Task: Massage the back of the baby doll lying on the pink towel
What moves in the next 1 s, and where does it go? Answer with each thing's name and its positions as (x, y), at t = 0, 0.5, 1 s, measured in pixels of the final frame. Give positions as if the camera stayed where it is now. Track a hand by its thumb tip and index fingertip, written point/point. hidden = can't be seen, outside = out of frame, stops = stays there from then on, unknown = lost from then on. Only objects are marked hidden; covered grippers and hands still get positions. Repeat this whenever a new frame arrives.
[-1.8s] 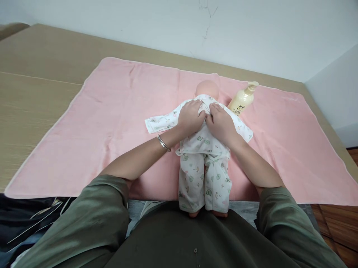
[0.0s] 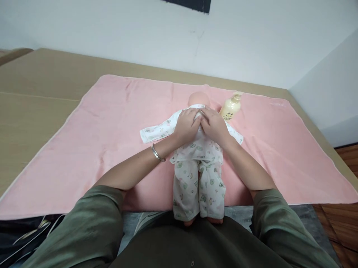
left hand: (199, 116)/(202, 110) (216, 88)/(224, 88) (203, 98)/(221, 103)
right hand: (202, 118)/(199, 109) (227, 100)/(229, 86) (230, 88)/(228, 92)

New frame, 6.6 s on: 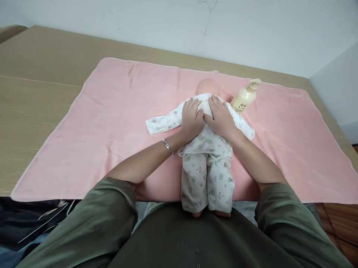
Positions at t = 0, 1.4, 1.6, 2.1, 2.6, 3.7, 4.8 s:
left hand: (201, 108)/(203, 103) (206, 110)/(203, 102) (206, 110)/(204, 102) (205, 109)/(205, 102) (205, 110)/(204, 107) (206, 111)/(201, 112) (204, 109)/(201, 102)
right hand: (205, 114)/(208, 98) (210, 116)/(214, 107) (210, 111)/(213, 103) (210, 114)/(213, 105) (210, 114)/(211, 106) (212, 111)/(214, 110) (211, 108)/(212, 106)

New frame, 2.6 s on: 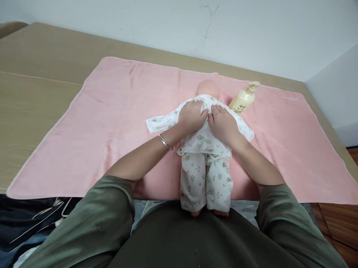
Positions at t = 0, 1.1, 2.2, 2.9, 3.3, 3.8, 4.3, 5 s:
left hand: (204, 110)/(203, 108) (205, 112)/(201, 112) (204, 110)/(201, 103) (203, 109)/(200, 112) (205, 112)/(199, 111) (206, 112)/(202, 116) (204, 111)/(201, 110) (205, 114)/(204, 106)
right hand: (210, 114)/(210, 107) (211, 112)/(213, 111) (211, 109)/(212, 107) (211, 117)/(208, 117) (211, 112)/(211, 109) (211, 109)/(211, 107) (210, 110)/(211, 106) (211, 111)/(209, 104)

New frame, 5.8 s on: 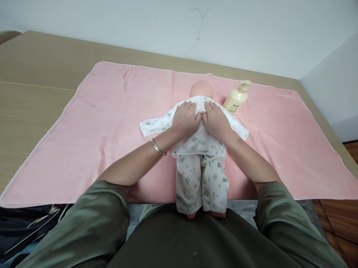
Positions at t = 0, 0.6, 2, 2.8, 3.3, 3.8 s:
left hand: (198, 112)/(197, 109) (197, 113)/(199, 110) (194, 111)/(197, 105) (195, 103)/(195, 107) (228, 66)/(239, 77) (215, 78)/(223, 88)
right hand: (204, 113)/(204, 104) (204, 112)/(205, 105) (206, 112)/(200, 103) (221, 102)/(215, 95) (237, 93)/(238, 78) (235, 77)/(236, 82)

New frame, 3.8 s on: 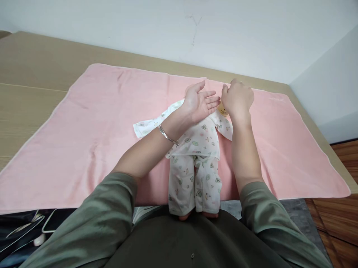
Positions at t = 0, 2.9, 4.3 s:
left hand: (207, 82)/(215, 91) (206, 114)/(212, 91) (188, 111)/(193, 105)
right hand: (226, 81)/(227, 86) (217, 112)/(211, 69) (193, 115)/(201, 103)

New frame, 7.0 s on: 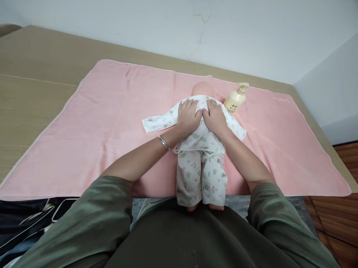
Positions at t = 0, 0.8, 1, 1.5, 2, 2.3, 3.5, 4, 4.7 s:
left hand: (198, 110)/(198, 102) (201, 114)/(201, 106) (198, 110)/(200, 104) (199, 113)/(200, 111) (200, 113)/(200, 109) (199, 111)/(199, 102) stops
right hand: (204, 109)/(206, 101) (204, 110)/(206, 101) (203, 115)/(202, 105) (204, 114)/(203, 105) (205, 110)/(204, 102) (204, 114)/(201, 105) (204, 112)/(202, 101) (204, 115)/(203, 107) (207, 113)/(203, 113)

